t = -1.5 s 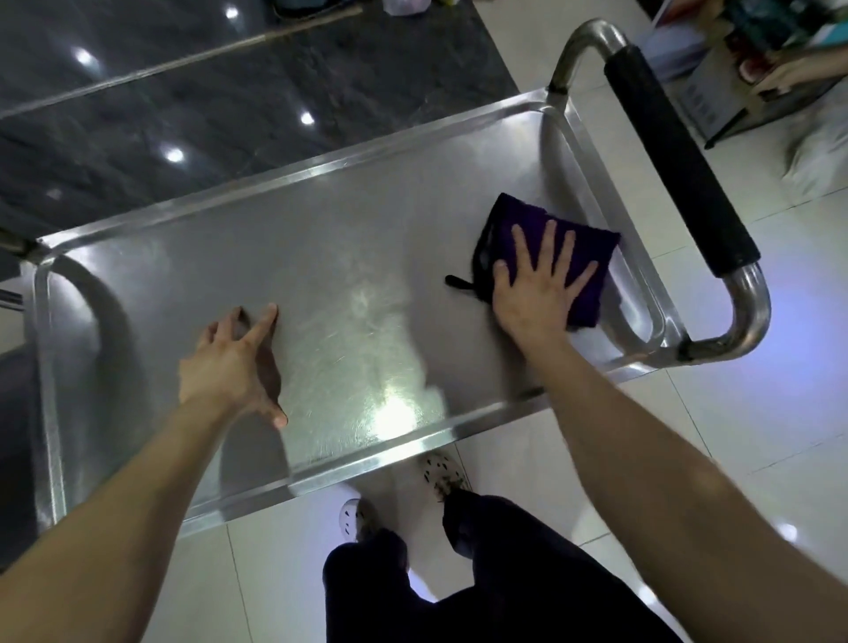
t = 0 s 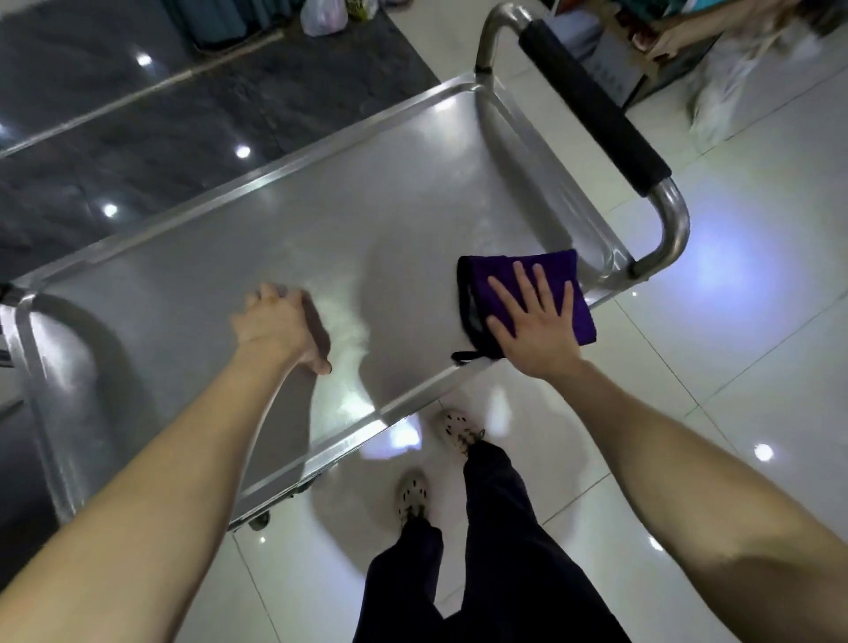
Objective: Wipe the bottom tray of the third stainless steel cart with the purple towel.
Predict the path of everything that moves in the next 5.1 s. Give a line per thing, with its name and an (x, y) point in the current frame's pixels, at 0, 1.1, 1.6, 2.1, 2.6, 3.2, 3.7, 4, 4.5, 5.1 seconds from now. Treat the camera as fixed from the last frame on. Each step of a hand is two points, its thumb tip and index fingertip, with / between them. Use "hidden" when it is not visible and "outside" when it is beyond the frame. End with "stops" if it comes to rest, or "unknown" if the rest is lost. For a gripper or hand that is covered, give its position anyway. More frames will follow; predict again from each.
purple towel: (523, 302) (428, 110) (458, 291) (446, 310) (357, 170) (346, 304) (361, 354) (356, 343) (327, 373) (314, 399)
left hand: (340, 376)/(302, 297) (395, 285)/(357, 204) (393, 287)/(360, 202) (323, 390)/(244, 310) (313, 360)/(235, 306) (302, 359)/(230, 311) (225, 478)/(154, 436) (204, 465)/(155, 436) (229, 467)/(169, 435) (236, 458)/(209, 422)
right hand: (493, 315)/(497, 278) (398, 128)/(394, 98) (439, 328)/(420, 290) (422, 354)/(415, 299) (316, 198)/(327, 158) (338, 358)/(316, 311) (350, 429)/(331, 356) (348, 411)/(325, 344) (337, 417)/(295, 388) (307, 395)/(306, 367)

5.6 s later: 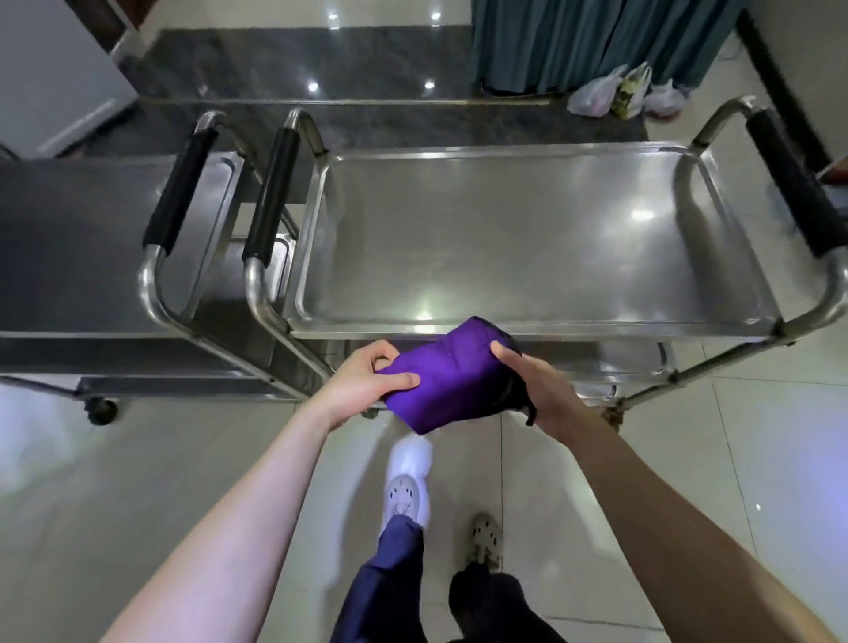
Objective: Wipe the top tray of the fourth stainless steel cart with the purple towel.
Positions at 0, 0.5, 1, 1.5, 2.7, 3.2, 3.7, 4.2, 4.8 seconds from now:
purple towel: (454, 375) (389, 429) (352, 442) (311, 469) (303, 515) (244, 468) (305, 467) (361, 443) (384, 425)
left hand: (419, 382)/(396, 373) (325, 433)/(329, 398) (298, 430)/(305, 438) (266, 420)/(286, 406) (260, 512)/(299, 457) (189, 453)/(219, 402) (235, 486)/(262, 431) (302, 436)/(290, 409) (344, 420)/(337, 424)
right hand: (490, 347)/(477, 357) (438, 416)/(437, 413) (393, 427)/(389, 419) (373, 479)/(379, 487) (404, 440)/(365, 476) (317, 421)/(248, 460) (362, 459)/(385, 422) (419, 449)/(437, 402) (430, 424)/(438, 423)

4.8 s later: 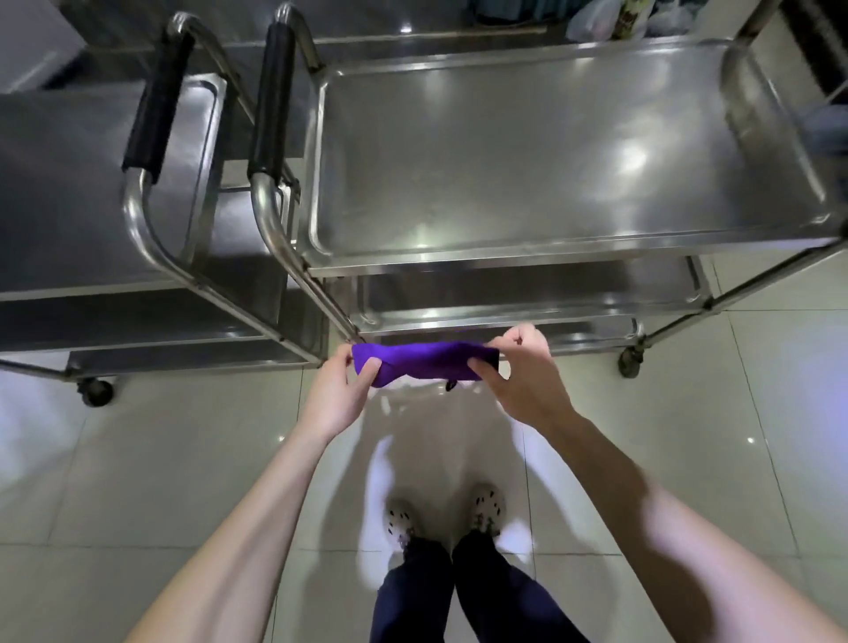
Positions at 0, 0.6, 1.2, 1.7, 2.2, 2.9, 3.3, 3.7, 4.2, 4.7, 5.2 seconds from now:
purple towel: (424, 362) (430, 311) (434, 305) (394, 254) (415, 292) (392, 264) (412, 285) (508, 266) (373, 279) (508, 281) (522, 280)
left hand: (380, 360)/(371, 366) (402, 317)/(401, 302) (348, 290)/(343, 302) (334, 294)/(337, 310) (330, 291)/(326, 296) (330, 289)/(333, 302) (329, 288)/(315, 288) (327, 287)/(314, 295) (329, 294)/(329, 307) (347, 306)/(323, 318) (451, 282)/(441, 277)
right hand: (476, 357)/(483, 356) (458, 312)/(461, 303) (406, 317)/(414, 288) (367, 267)/(375, 239) (394, 304)/(396, 280) (361, 282)/(375, 250) (392, 301)/(393, 277) (474, 270)/(495, 246) (353, 300)/(352, 274) (483, 293)/(490, 268) (512, 297)/(504, 272)

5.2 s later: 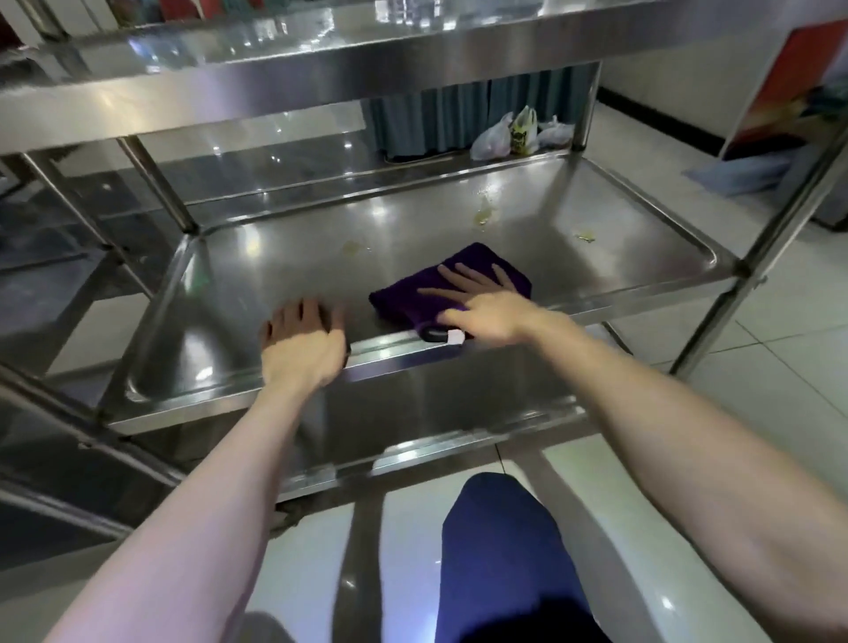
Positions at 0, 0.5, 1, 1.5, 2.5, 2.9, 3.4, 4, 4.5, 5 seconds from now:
purple towel: (450, 289) (437, 266) (582, 241) (430, 267) (442, 290) (631, 241) (410, 284) (415, 283) (319, 344) (299, 332)
left hand: (333, 317)/(322, 319) (333, 318)/(319, 323) (335, 325)/(324, 325) (334, 325)/(323, 323) (335, 326)/(325, 328) (336, 324)/(324, 325) (321, 312)/(314, 293) (211, 349)/(180, 338) (195, 343)/(182, 342) (54, 340)/(50, 371)
right hand: (439, 316)/(423, 290) (396, 285)/(410, 253) (551, 248)/(557, 228) (398, 290)/(402, 262) (417, 315)/(414, 286) (593, 250)/(602, 231) (369, 306)/(378, 272) (375, 303)/(383, 271) (272, 377)/(286, 333) (233, 363)/(271, 319)

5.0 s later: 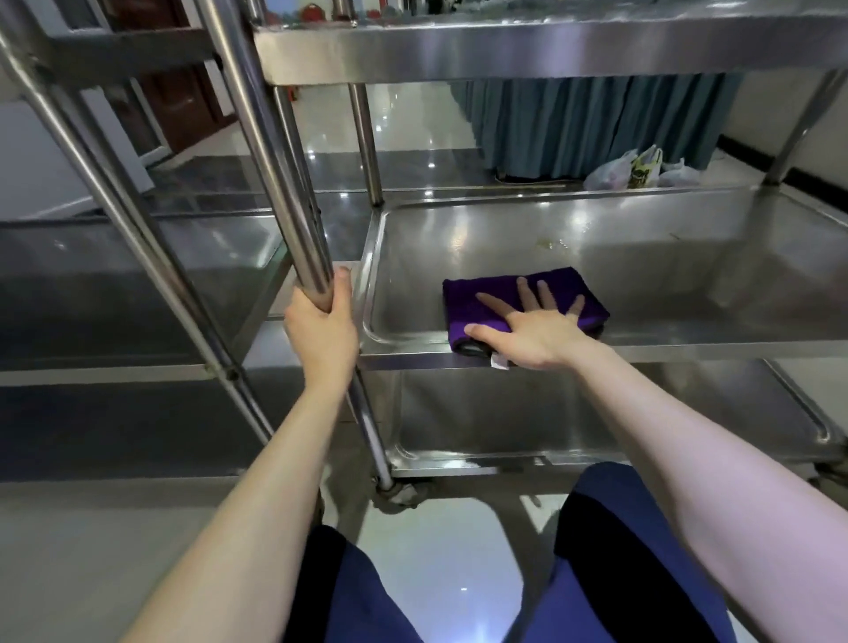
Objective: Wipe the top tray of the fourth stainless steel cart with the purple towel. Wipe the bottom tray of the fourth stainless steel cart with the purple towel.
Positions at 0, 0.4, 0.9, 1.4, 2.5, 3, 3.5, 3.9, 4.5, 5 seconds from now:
purple towel: (523, 309) (428, 292) (496, 333) (498, 331) hidden hidden outside outside outside outside
left hand: (341, 270)/(337, 295) (341, 275)/(336, 294) (344, 277)/(336, 286) (369, 357)/(330, 343) unknown
right hand: (468, 325)/(481, 293) (375, 311)/(393, 279) (495, 373)/(474, 325) (502, 366)/(474, 328) unknown

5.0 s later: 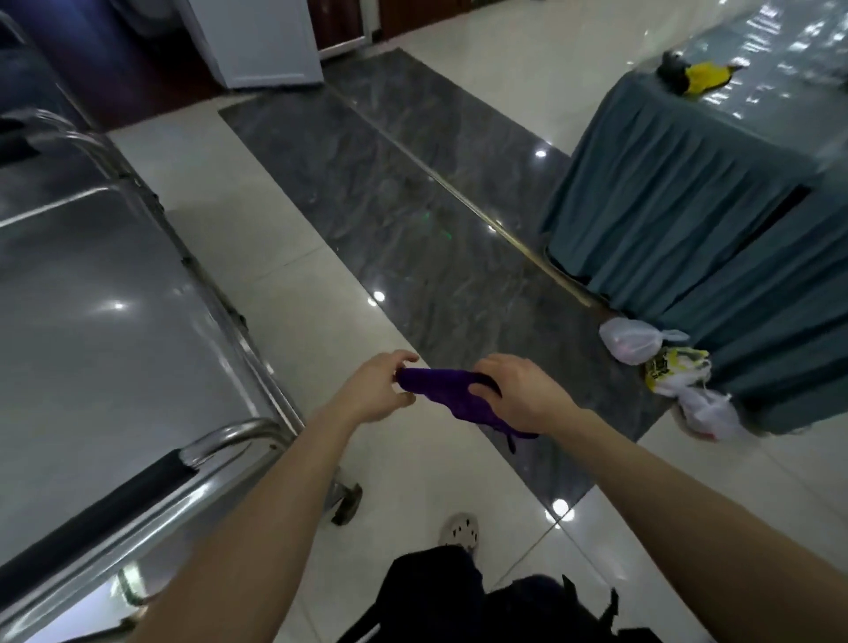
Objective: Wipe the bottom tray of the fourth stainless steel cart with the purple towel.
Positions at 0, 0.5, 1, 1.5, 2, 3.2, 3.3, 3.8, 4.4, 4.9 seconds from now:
purple towel: (464, 396) (408, 291) (341, 314) (319, 326) (313, 358) (260, 425) (258, 430) (229, 431) (193, 527) (246, 461)
left hand: (414, 400)/(418, 368) (373, 301)/(366, 302) (316, 347)/(283, 353) (331, 359)/(299, 361) (332, 374)/(304, 392) (281, 483)/(299, 483) (279, 489)/(297, 488) (269, 505)/(286, 505) (270, 508)/(289, 503) (273, 500)/(287, 500)
right hand: (475, 383)/(476, 380) (427, 279)/(420, 264) (340, 282)/(327, 263) (303, 295)/(299, 301) (302, 330)/(284, 345) (285, 448)/(247, 459) (283, 453)/(244, 463) (250, 454)/(209, 465) (221, 550)/(183, 568) (265, 475)/(239, 492)

